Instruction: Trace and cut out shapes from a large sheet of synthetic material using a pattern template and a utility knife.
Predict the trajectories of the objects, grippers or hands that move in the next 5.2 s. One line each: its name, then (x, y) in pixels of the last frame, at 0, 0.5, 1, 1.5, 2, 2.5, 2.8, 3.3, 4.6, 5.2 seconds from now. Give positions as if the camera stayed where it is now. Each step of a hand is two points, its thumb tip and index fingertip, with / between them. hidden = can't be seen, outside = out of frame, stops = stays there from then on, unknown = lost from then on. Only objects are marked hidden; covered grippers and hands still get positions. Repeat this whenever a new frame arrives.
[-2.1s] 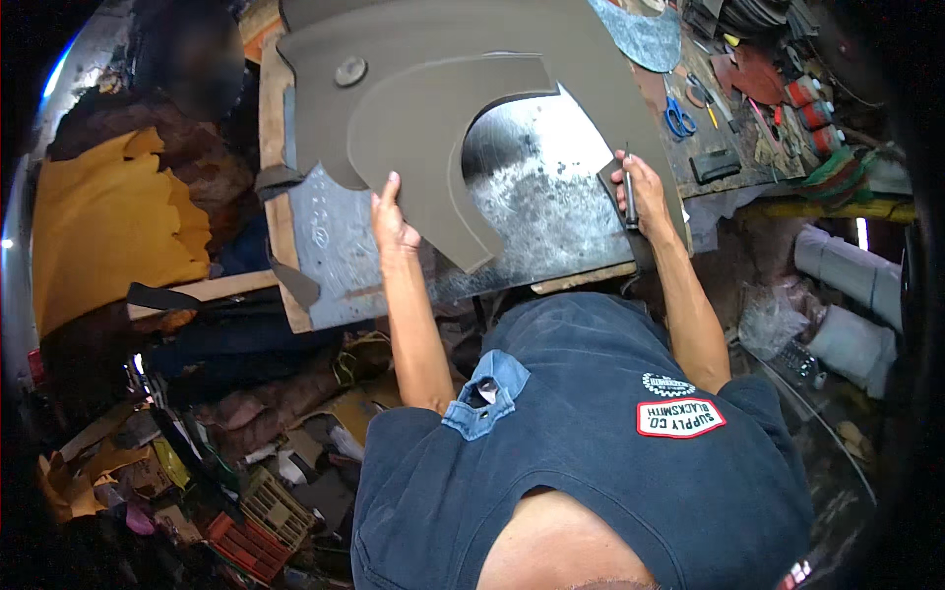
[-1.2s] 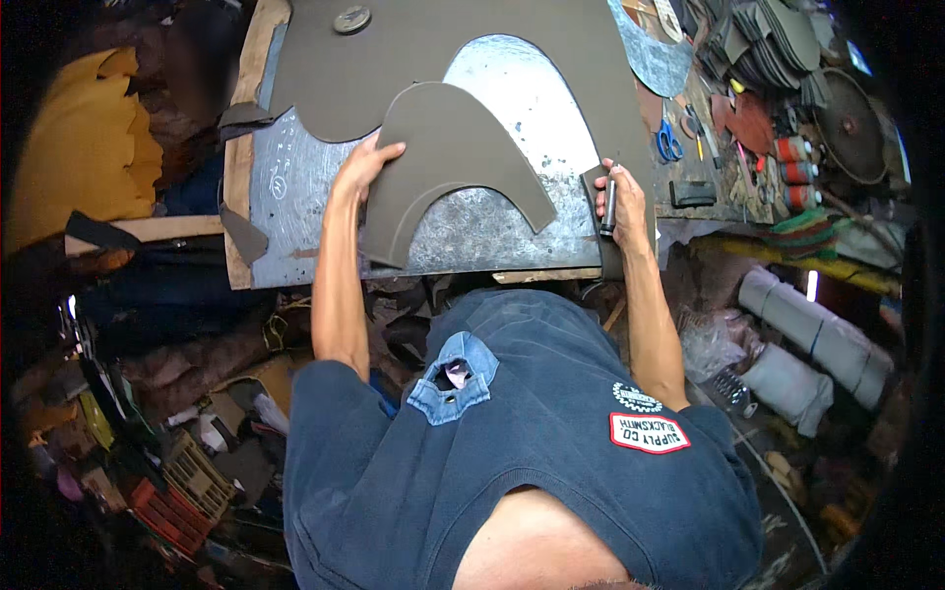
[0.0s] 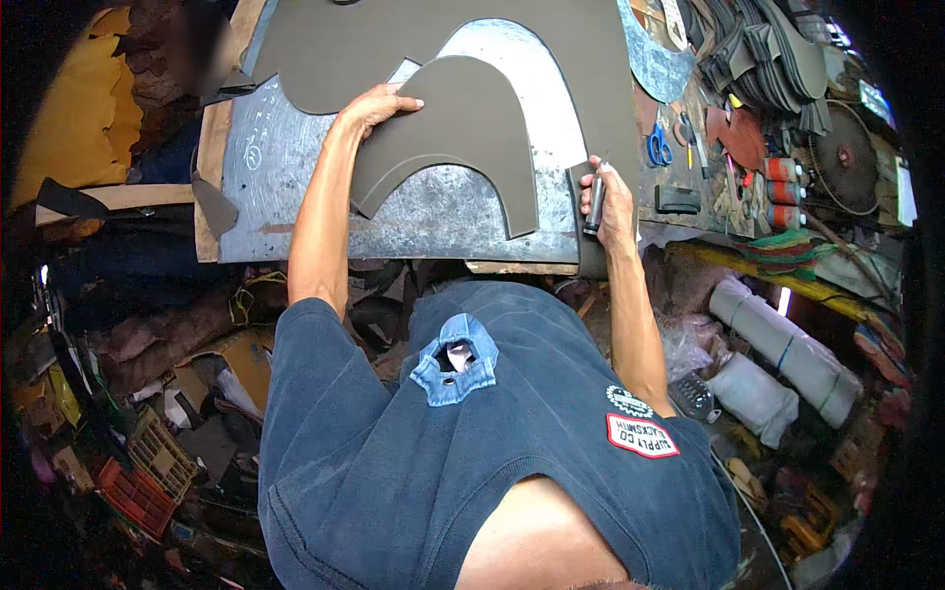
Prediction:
metal utility knife: (595, 201) (609, 204) (553, 195) (554, 196) (553, 194) (552, 193) (553, 194) (547, 194) hidden (462, 182)
left hand: (422, 103)/(425, 96) (377, 172)/(355, 142) (383, 208)/(362, 181) (380, 205)/(361, 180) (385, 213)/(355, 187) (380, 213)/(356, 190) (380, 213)/(358, 191) (376, 212)/(358, 192) (361, 184)/(367, 171) (364, 184)/(368, 172)
right hand: (604, 166)/(592, 160) (619, 173)/(605, 163) (537, 201)/(541, 174) (535, 201)/(542, 176) (537, 200)/(542, 176) (537, 201)/(541, 179) (539, 202)/(543, 177) (535, 202)/(539, 178) (495, 172)/(478, 145) (471, 185)/(447, 171)

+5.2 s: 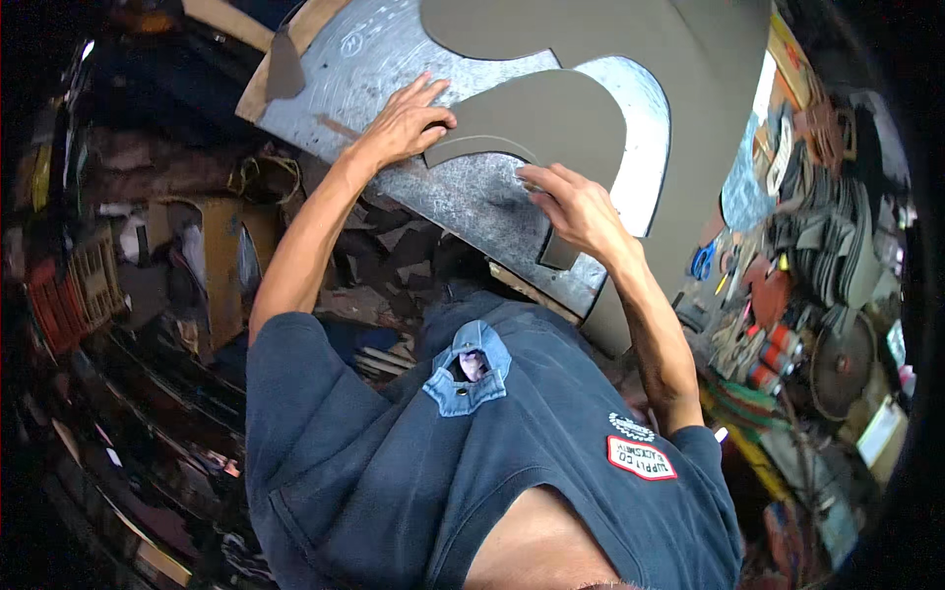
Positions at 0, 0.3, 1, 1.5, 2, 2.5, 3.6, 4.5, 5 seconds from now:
curved gray cut-out piece: (549, 115) (552, 108) (551, 108) (560, 102) (564, 99) (569, 99) (562, 116) (569, 122) (573, 129)
metal utility knife: (534, 187) (462, 150) (445, 147) (473, 140) (503, 138) (507, 142) (560, 194) (595, 215) (613, 226)
left hand: (438, 130)/(448, 121) (427, 130)/(436, 122) (429, 154)/(428, 142) (424, 154)/(423, 143) (457, 143)/(453, 130) (485, 143)/(485, 130) (487, 142)/(486, 129) (480, 118)/(491, 107) (481, 115)/(492, 104)
right hand: (541, 195)/(528, 169) (480, 156)/(460, 141) (462, 146)/(447, 137) (492, 139)/(478, 132) (519, 141)/(509, 131) (522, 146)/(511, 136) (561, 198)/(563, 190) (478, 216)/(458, 179) (600, 218)/(625, 212)

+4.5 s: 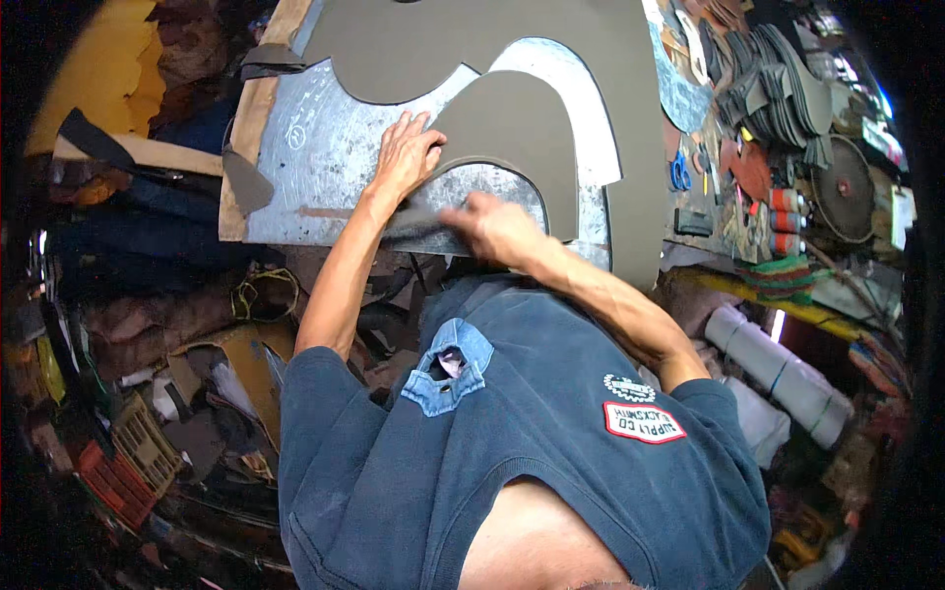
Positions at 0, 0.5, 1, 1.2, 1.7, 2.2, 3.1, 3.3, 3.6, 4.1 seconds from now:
curved gray cut-out piece: (509, 118) (516, 122) (509, 126) (515, 123) (497, 123) (504, 121) (609, 167) (619, 174) (611, 183) (621, 199)
metal utility knife: (571, 183) (591, 185) (573, 170) (596, 185) (558, 160) (559, 135) (655, 228) (679, 206) (643, 157) (670, 173)
thin gray offcut strip: hidden hidden hidden hidden hidden hidden (483, 152) (497, 119) stops
left hand: (435, 152)/(439, 138) (435, 148)/(439, 134) (425, 151)/(430, 139) (431, 148)/(436, 133) (423, 149)/(429, 137) (421, 150)/(423, 138) (586, 160)/(580, 154) (591, 171)/(584, 162) (587, 171)/(575, 163) (481, 84)/(484, 84)
right hand: (477, 234)/(444, 211) (577, 184)/(594, 168) (570, 174)/(578, 165) (598, 194)/(594, 181) (571, 146)/(553, 145) (542, 121)/(546, 127) (656, 188)/(643, 189) (669, 169)/(652, 164) (643, 165)/(630, 155) (666, 178)/(654, 169)

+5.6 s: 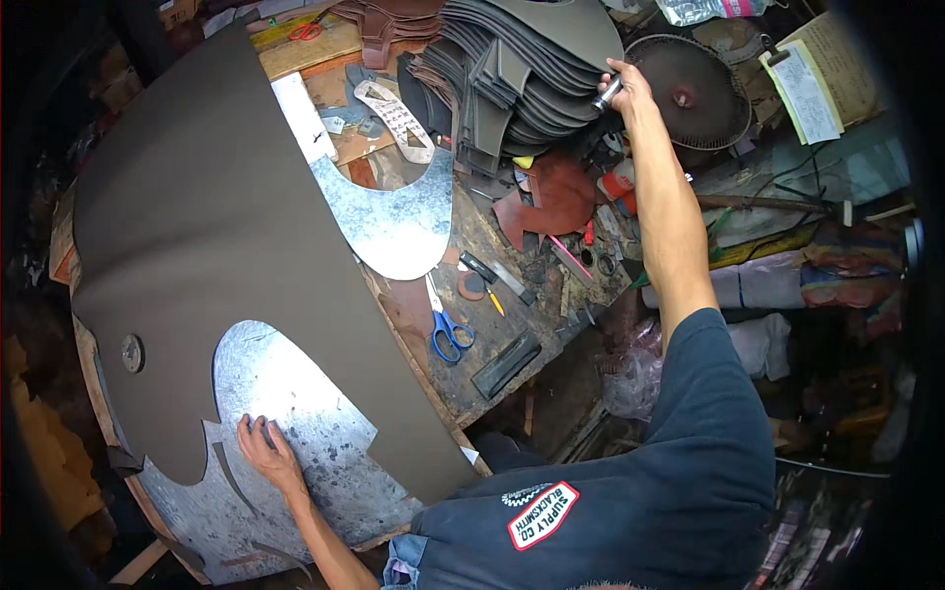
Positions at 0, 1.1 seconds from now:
metal utility knife: (608, 93) (577, 57)
right hand: (604, 56)/(610, 60) (557, 57)/(568, 46)

